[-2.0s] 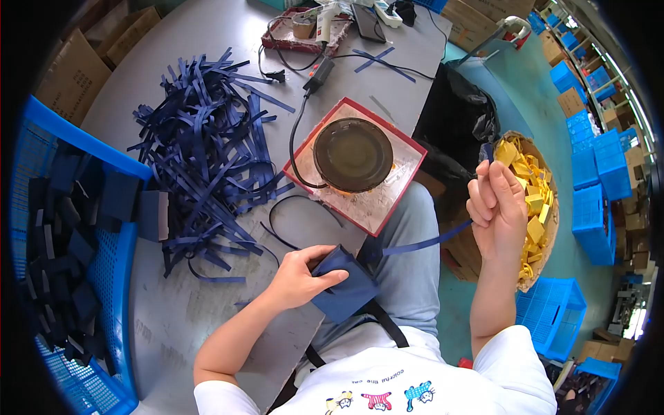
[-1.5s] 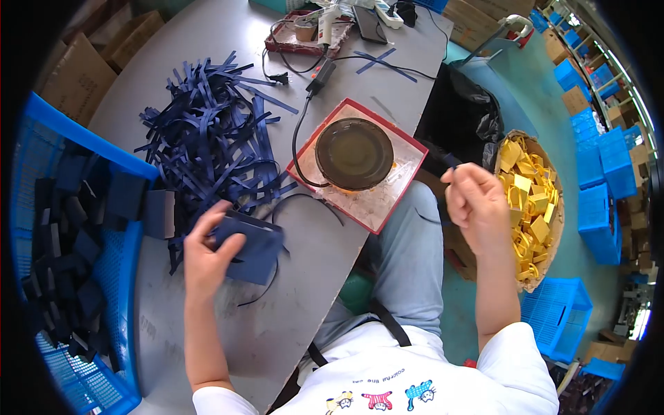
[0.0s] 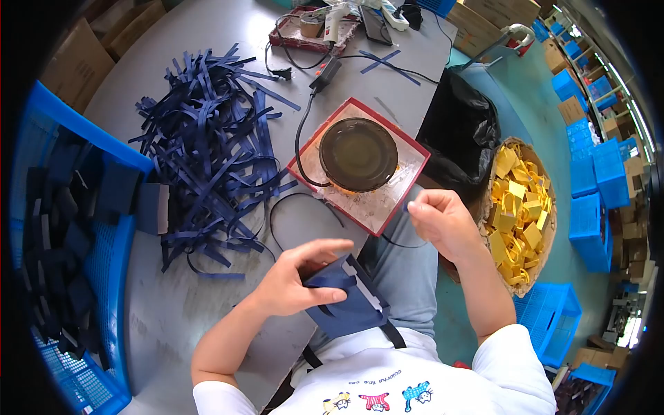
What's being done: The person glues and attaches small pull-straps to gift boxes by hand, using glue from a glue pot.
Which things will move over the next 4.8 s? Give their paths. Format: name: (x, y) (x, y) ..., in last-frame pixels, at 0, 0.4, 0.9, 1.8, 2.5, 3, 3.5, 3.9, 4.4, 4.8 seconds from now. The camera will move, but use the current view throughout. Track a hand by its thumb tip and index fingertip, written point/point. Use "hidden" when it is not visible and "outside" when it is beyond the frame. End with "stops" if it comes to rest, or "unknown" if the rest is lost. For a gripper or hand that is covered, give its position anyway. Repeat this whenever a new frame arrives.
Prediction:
navy gift box: (347, 298) (338, 304) (333, 310) (338, 293) (333, 282) (346, 293) (347, 292) (347, 293) (346, 294) (343, 309)
navy ribbon strap: (388, 239) (417, 287) (401, 299) (379, 272) (454, 226) (428, 249) (407, 236) (405, 240) (411, 244) (410, 285)
left hand: (347, 298)/(351, 252) (336, 313)/(331, 259) (337, 321)/(332, 267) (338, 292)/(321, 249) (335, 276)/(321, 240) (350, 286)/(341, 253) (353, 290)/(345, 259) (352, 292)/(346, 260) (351, 293)/(345, 259) (341, 310)/(340, 266)
right hand: (415, 205)/(423, 220) (395, 305)/(409, 305) (383, 311)/(398, 310) (382, 280)/(369, 289) (502, 186)/(490, 185) (443, 190)/(432, 196) (400, 176)/(398, 190) (394, 177)/(395, 190) (404, 185)/(403, 196) (388, 265)/(394, 272)

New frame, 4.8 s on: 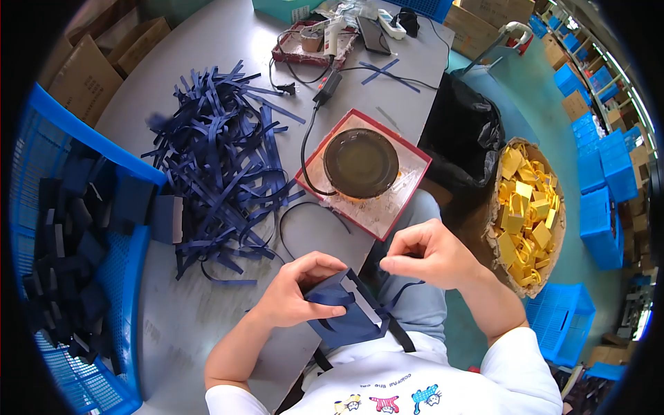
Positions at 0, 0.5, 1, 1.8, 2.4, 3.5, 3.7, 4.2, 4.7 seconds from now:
navy gift box: (167, 219) (167, 219) (167, 219) (167, 219) (169, 219) (242, 291) (315, 294) (356, 285) (354, 286)
navy ribbon strap: (411, 284) (385, 283) (382, 282) hidden hidden hidden hidden hidden hidden
navy ribbon strap: (281, 260) (281, 260) (281, 260) (281, 260) (290, 266) (350, 273) (378, 266) (426, 220) (416, 220)
left hand: (346, 310)/(345, 269) (346, 330)/(346, 281) (343, 316)/(343, 271) outside (167, 258)/(156, 220) (230, 319)/(217, 284) (309, 315)/(306, 279) (348, 301)/(358, 267) (346, 301)/(357, 268)
right hand: (389, 266)/(395, 272) (366, 294)/(377, 292) (393, 237)/(389, 227) (281, 290)/(279, 289) (259, 309)/(257, 308) (342, 257)/(333, 258) (375, 229)/(371, 236) (418, 182)/(412, 183) (400, 175)/(403, 182)

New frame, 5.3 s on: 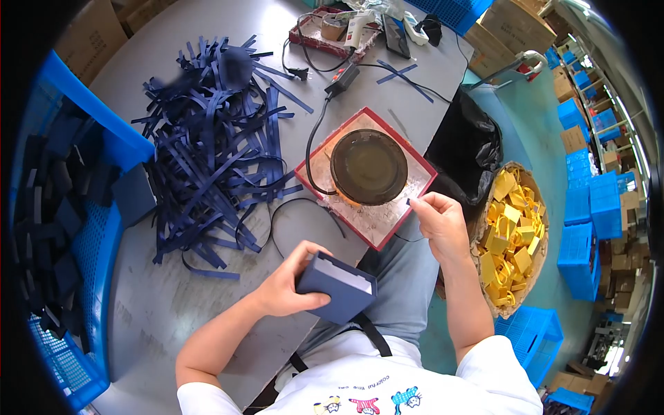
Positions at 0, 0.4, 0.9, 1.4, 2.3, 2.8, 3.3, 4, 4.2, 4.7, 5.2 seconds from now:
navy gift box: (337, 288) (330, 318) (327, 332) (326, 322) (339, 312) (341, 314) (339, 305) (347, 299) (347, 300) (342, 321) (345, 342)
navy ribbon strap: (408, 240) (406, 283) (391, 310) (376, 281) (384, 252) (407, 268) (425, 264) (407, 246) (407, 247) (409, 292) (383, 300)
left hand: (331, 298)/(332, 254) (327, 319)/(332, 268) (325, 335)/(337, 285) (321, 318)/(327, 267) (331, 308)/(338, 270) (336, 310)/(342, 272) (336, 302)/(339, 267) (350, 301)/(352, 268) (350, 301)/(352, 267) (339, 315)/(338, 276) (342, 343)/(345, 301)
right hand: (416, 200)/(420, 208) (389, 297)/(397, 294) (371, 325)/(380, 320) (402, 285)/(403, 270) (464, 226)/(452, 226) (443, 236)/(425, 237) (444, 207)/(433, 206) (410, 184)/(409, 195) (408, 186)/(408, 196) (394, 271)/(402, 275) (366, 315)/(376, 310)

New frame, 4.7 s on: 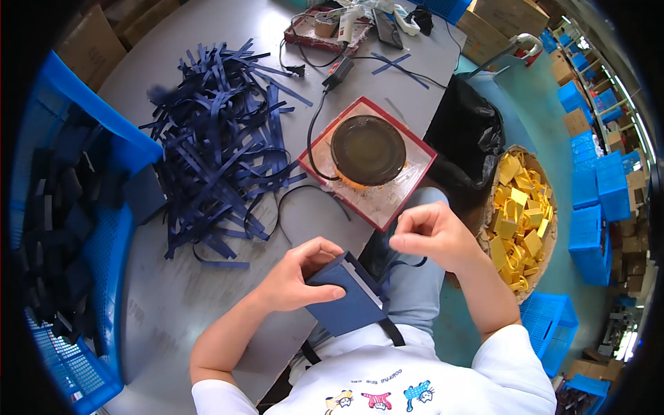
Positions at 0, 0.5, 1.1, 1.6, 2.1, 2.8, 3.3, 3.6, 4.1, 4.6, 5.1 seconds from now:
navy gift box: (347, 295) (349, 314) (348, 281) (320, 337) (318, 346) (344, 313) (342, 314) (339, 303) (333, 282) stops
navy ribbon strap: (413, 264) (387, 274) (370, 238) (312, 311) (317, 329) (328, 315) (327, 318) (322, 307) (315, 288) (315, 285) (318, 281)
navy ribbon strap: (298, 187) (298, 187) (298, 187) (298, 187) (296, 189) (435, 226) (435, 201) (433, 203) (412, 253) (390, 278) (386, 273)
left hand: (345, 292)/(344, 255) (348, 319)/(350, 277) (342, 291)/(336, 253) (333, 327)/(366, 283) (317, 348)/(351, 323) (340, 319)/(357, 286) (343, 317)/(357, 286) unknown
right hand: (395, 242)/(405, 247) (372, 289)/(381, 284) (407, 242)/(412, 236) (361, 329)/(361, 320) (304, 237)/(290, 235) (422, 174)/(421, 183) (410, 155)/(412, 165) (408, 159)/(411, 168) (389, 267)/(396, 268) (377, 289)/(383, 285) (379, 279)/(381, 270)

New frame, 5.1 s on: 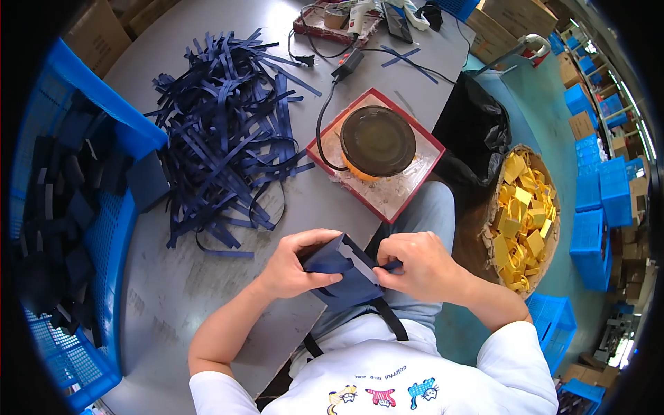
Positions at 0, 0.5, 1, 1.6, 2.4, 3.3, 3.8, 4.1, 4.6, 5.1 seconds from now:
navy gift box: (343, 274) (349, 265) (348, 264) (352, 269) (356, 290) (358, 291) (275, 412) hidden hidden hidden
navy gift box: (148, 182) (148, 182) (148, 182) (148, 182) (148, 182) (148, 182) (148, 182) (148, 182) (148, 182) (164, 199)
navy ribbon strap: (325, 272) (333, 287) (333, 285) (334, 283) (333, 291) hidden hidden hidden hidden hidden
navy ribbon strap: (393, 266) (399, 244) (436, 223) (413, 218) (405, 253) (401, 274) hidden hidden hidden hidden
navy ribbon strap: (205, 250) (205, 250) (205, 250) (205, 250) (205, 250) (205, 250) (205, 250) (205, 250) (247, 274) (318, 310)
left hand: (342, 278)/(346, 238) (347, 275)/(347, 227) (347, 271)/(349, 226) (353, 276)/(357, 234) (355, 296)/(360, 252) (355, 294)/(357, 247) (279, 414)/(273, 389) outside (155, 260)/(134, 222) (186, 235)/(138, 176)
right hand: (387, 271)/(389, 262) (418, 228)/(408, 232) (461, 167)/(455, 167) (415, 158)/(417, 168) (383, 265)/(390, 260) (387, 251)/(384, 229) (322, 243)/(322, 239) (256, 261)/(255, 253) (273, 286)/(267, 283) (359, 290)/(355, 287)

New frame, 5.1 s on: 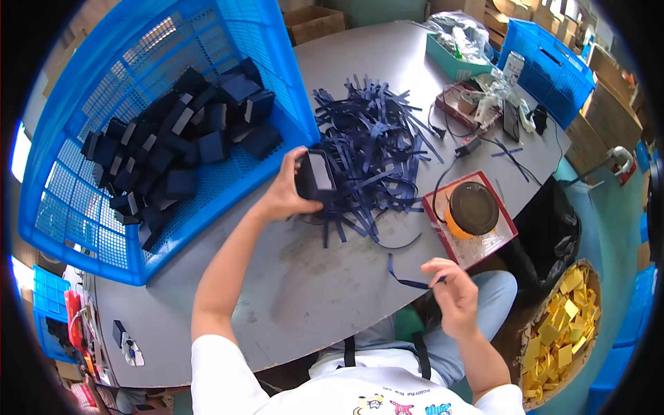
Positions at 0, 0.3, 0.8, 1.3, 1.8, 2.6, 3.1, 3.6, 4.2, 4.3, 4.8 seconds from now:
navy gift box: (314, 176) (379, 326) (402, 317) (416, 311) (423, 294) (421, 287) (420, 290) (427, 288) (422, 286) (423, 287) (429, 292)
navy ribbon strap: (408, 282) (466, 264) (506, 228) (504, 222) (507, 227) (470, 289) (462, 292) (460, 285) (494, 259) (500, 263) (492, 260)
left hand: (320, 207)/(307, 149) (358, 361)/(395, 291) (400, 322)/(423, 293) (416, 317)/(436, 291) (425, 297)/(439, 266) (421, 295)/(440, 256) (419, 296)/(440, 260) (427, 287)/(440, 255) (428, 277)/(435, 256) (428, 280)/(436, 259) (438, 289)/(444, 266)
right hand: (436, 283)/(436, 278) (472, 252)/(465, 248) (508, 226)/(506, 236) (502, 219)/(503, 228) (506, 227)/(507, 235) (455, 298)/(460, 300) (452, 297)/(458, 296) (467, 288)/(457, 295) (544, 238)/(537, 231) (531, 234)/(523, 232) (500, 223)/(501, 231)

